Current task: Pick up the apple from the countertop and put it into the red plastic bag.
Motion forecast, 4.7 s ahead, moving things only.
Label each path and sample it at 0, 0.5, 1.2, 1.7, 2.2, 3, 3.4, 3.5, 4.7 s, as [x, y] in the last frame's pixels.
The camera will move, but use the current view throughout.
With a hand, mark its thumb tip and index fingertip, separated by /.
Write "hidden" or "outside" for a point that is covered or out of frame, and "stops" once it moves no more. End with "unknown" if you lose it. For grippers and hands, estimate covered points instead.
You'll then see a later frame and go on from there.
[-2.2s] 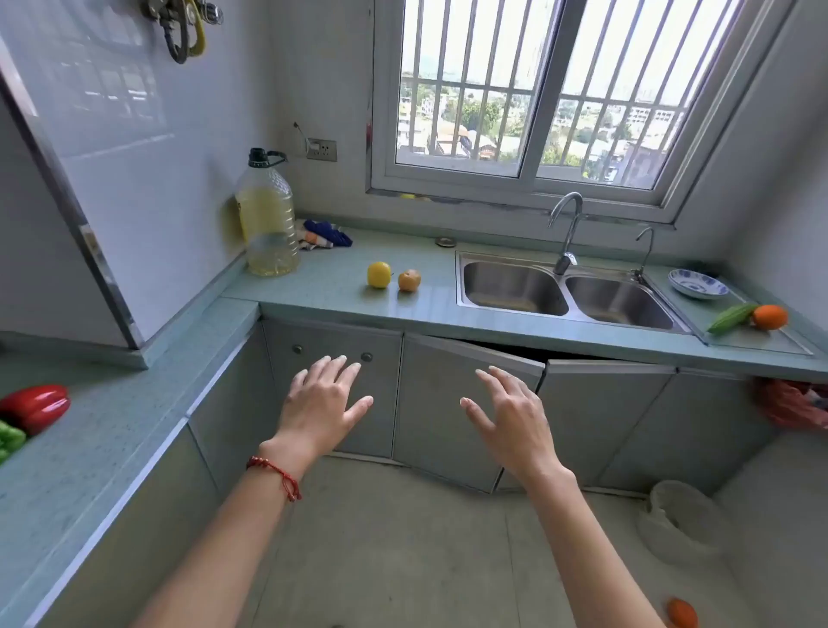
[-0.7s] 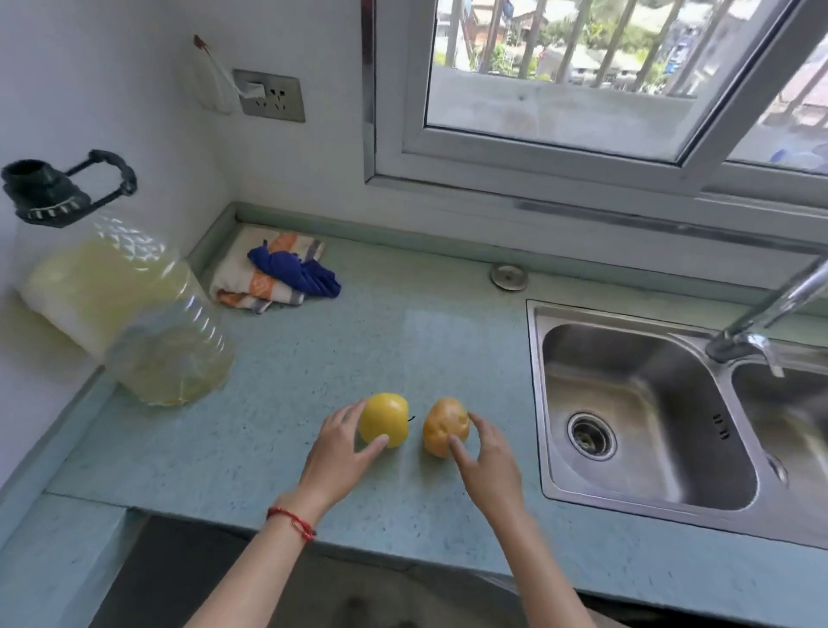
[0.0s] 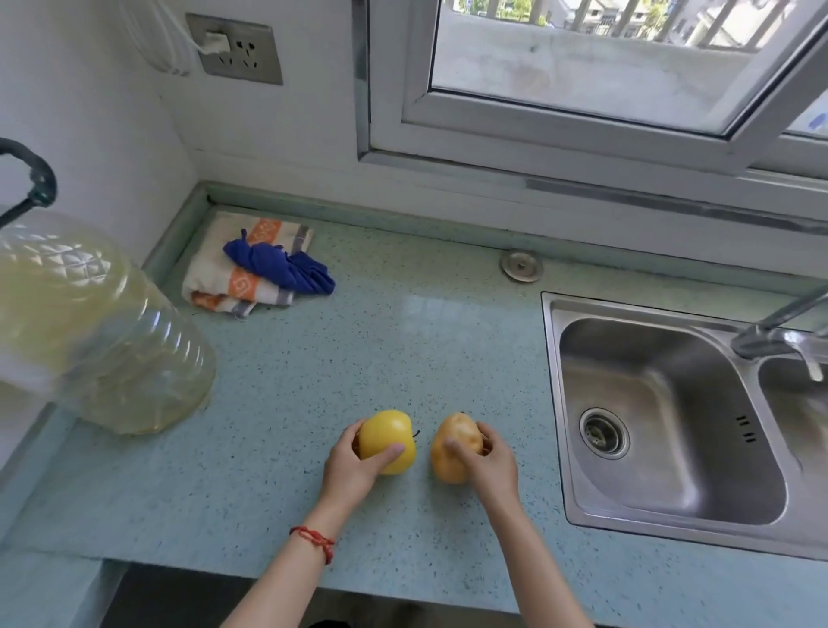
yellow apple: [387, 442] [321, 460] outside outside hidden hidden hidden hidden hidden
tan potato: [457, 448] [420, 439] [283, 600] outside hidden hidden hidden hidden hidden
left hand: [403, 445]/[369, 416] [326, 458]/[298, 442] outside outside unknown
right hand: [445, 440]/[473, 419] [409, 438]/[427, 405] [273, 620]/[257, 557] outside unknown

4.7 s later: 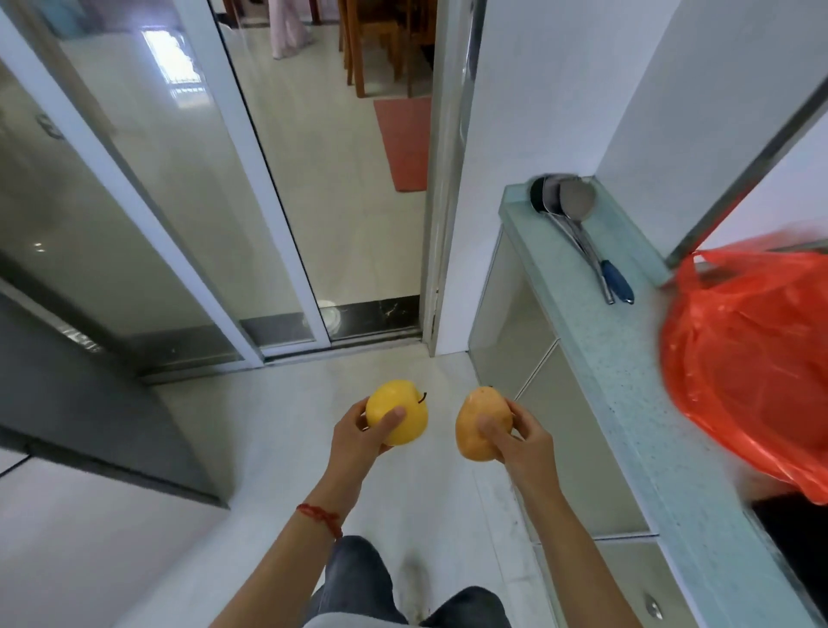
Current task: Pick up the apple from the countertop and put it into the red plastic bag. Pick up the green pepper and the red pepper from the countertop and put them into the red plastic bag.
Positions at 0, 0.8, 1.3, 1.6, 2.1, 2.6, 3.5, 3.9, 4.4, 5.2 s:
yellow apple: [397, 412] [550, 324] [646, 341] [713, 335] [786, 330] [822, 327] [819, 333] [815, 339] [815, 339] hidden
tan potato: [483, 423] [601, 393] [694, 418] [780, 405] outside outside outside outside outside hidden
left hand: [400, 407]/[384, 394] [555, 322]/[552, 316] [664, 337]/[645, 336] [722, 329]/[711, 324] [798, 327]/[783, 324] outside/[815, 329] outside/[800, 321] [810, 345]/[812, 331] [827, 432]/outside outside
right hand: [476, 418]/[496, 396] [601, 381]/[631, 389] [698, 407]/[730, 423] [785, 391]/[817, 409] outside outside outside outside outside outside

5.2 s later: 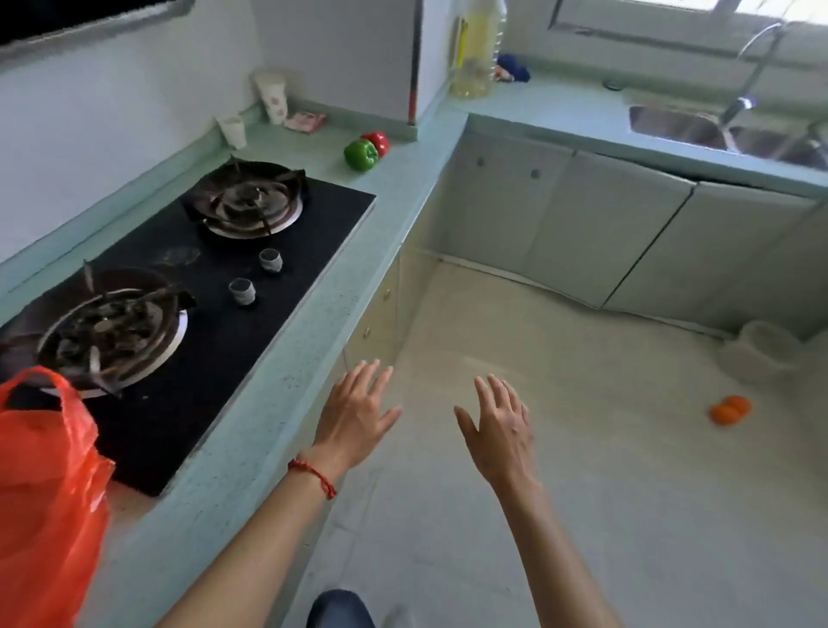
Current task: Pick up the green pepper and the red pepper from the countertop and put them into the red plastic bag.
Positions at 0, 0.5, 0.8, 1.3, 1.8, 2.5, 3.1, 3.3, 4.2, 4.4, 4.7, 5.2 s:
left hand: [397, 405]/[385, 365] [458, 378]/[442, 361] [467, 338]/[453, 324] [528, 250]/[511, 239] [543, 197]/[524, 196] [523, 144]/[505, 151] [496, 124]/[471, 134] [483, 130]/[461, 148] [395, 128]/[369, 141] [373, 133]/[351, 144] [363, 127]/[358, 153] [359, 139]/[354, 154]
right hand: [459, 413]/[478, 391] [526, 402]/[549, 395] [538, 366]/[557, 365] [588, 275]/[600, 278] [593, 211]/[601, 218] [564, 143]/[570, 150] [516, 119]/[511, 109] [498, 122]/[489, 114] [407, 121]/[395, 116] [393, 124]/[383, 119] [384, 132]/[370, 127] [378, 139]/[362, 135]

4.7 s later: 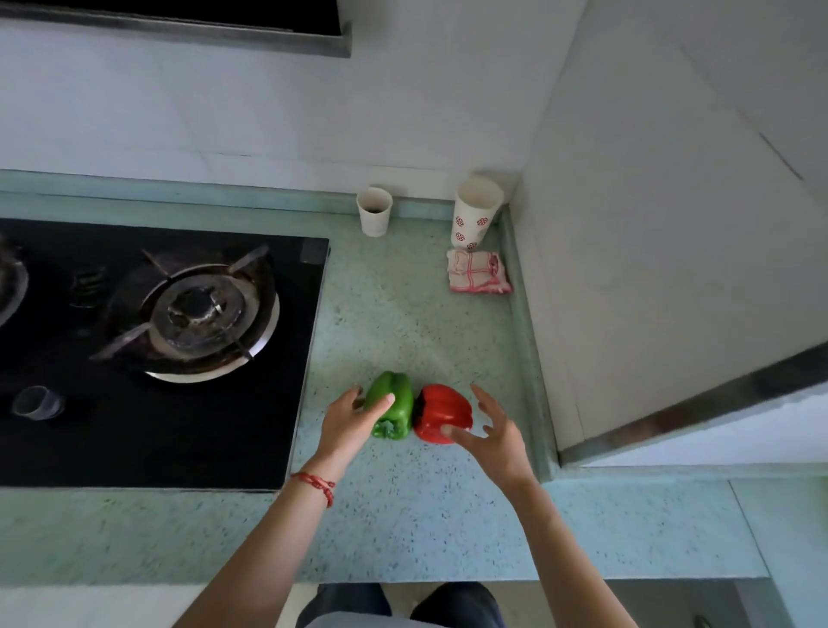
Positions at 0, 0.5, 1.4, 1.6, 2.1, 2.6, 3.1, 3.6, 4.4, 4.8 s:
green bell pepper: [389, 404] [388, 402] [310, 421] [276, 455] outside outside outside outside outside outside
red bell pepper: [442, 413] [443, 410] [386, 414] [359, 429] [271, 557] outside outside outside outside outside
left hand: [399, 391]/[381, 399] [396, 390]/[383, 390] [310, 421]/[299, 411] [274, 456]/[256, 449] outside outside outside outside outside outside
right hand: [440, 428]/[470, 385] [432, 421]/[449, 379] [385, 412]/[397, 388] [357, 429]/[367, 397] [268, 565]/[260, 529] outside outside outside outside outside

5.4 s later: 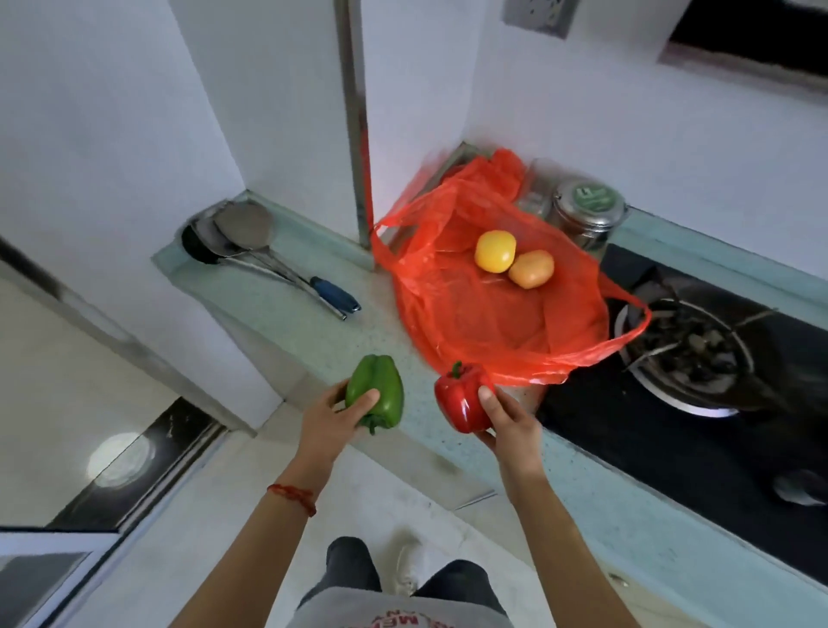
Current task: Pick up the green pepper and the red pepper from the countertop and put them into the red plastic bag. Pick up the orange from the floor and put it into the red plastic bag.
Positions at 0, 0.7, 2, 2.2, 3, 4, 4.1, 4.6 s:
green bell pepper: [375, 391] [454, 295] [486, 287] [484, 286] [484, 286] hidden hidden hidden
red bell pepper: [466, 396] [522, 328] [527, 304] [522, 304] [522, 304] hidden hidden hidden
left hand: [375, 388]/[364, 379] [457, 286]/[453, 280] [496, 278]/[483, 275] [492, 276]/[478, 271] [529, 378]/[537, 360] outside outside outside
right hand: [480, 390]/[485, 377] [536, 317]/[543, 324] [535, 281]/[558, 304] [538, 284]/[563, 302] [572, 442]/[612, 456] outside outside outside

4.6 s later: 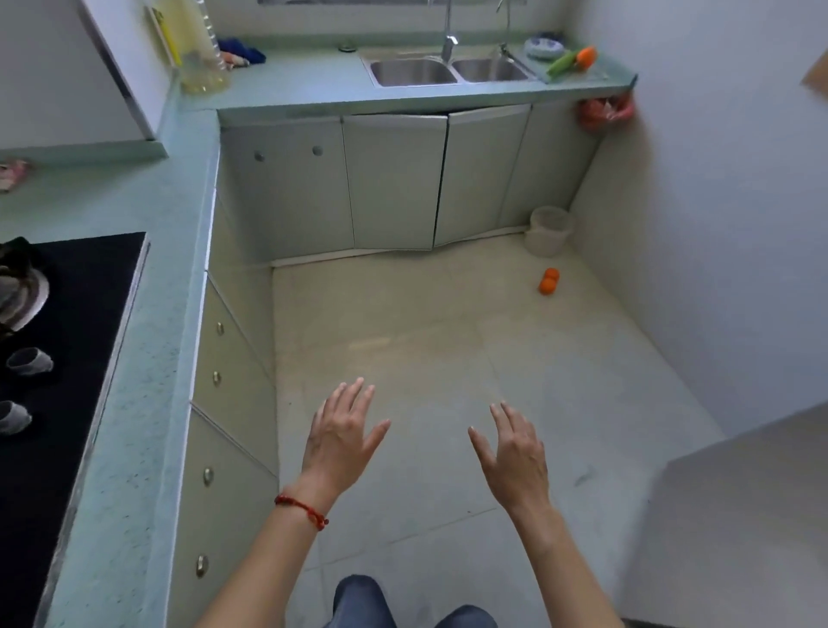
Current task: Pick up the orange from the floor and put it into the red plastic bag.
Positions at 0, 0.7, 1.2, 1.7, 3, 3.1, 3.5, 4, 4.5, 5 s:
left hand: [387, 417]/[368, 387] [486, 303]/[467, 300] [533, 224]/[516, 225] [546, 157]/[534, 160] [574, 174]/[565, 179] [575, 180]/[566, 186] [558, 234]/[554, 234] [552, 266]/[549, 266] [554, 273]/[550, 273] [550, 262]/[546, 264]
right hand: [472, 429]/[492, 406] [549, 318]/[562, 321] [585, 244]/[598, 240] [589, 180]/[603, 180] [595, 186]/[600, 197] [592, 196]/[599, 204] [571, 247]/[576, 252] [549, 278]/[557, 282] [545, 280]/[553, 284] [558, 276]/[562, 282]

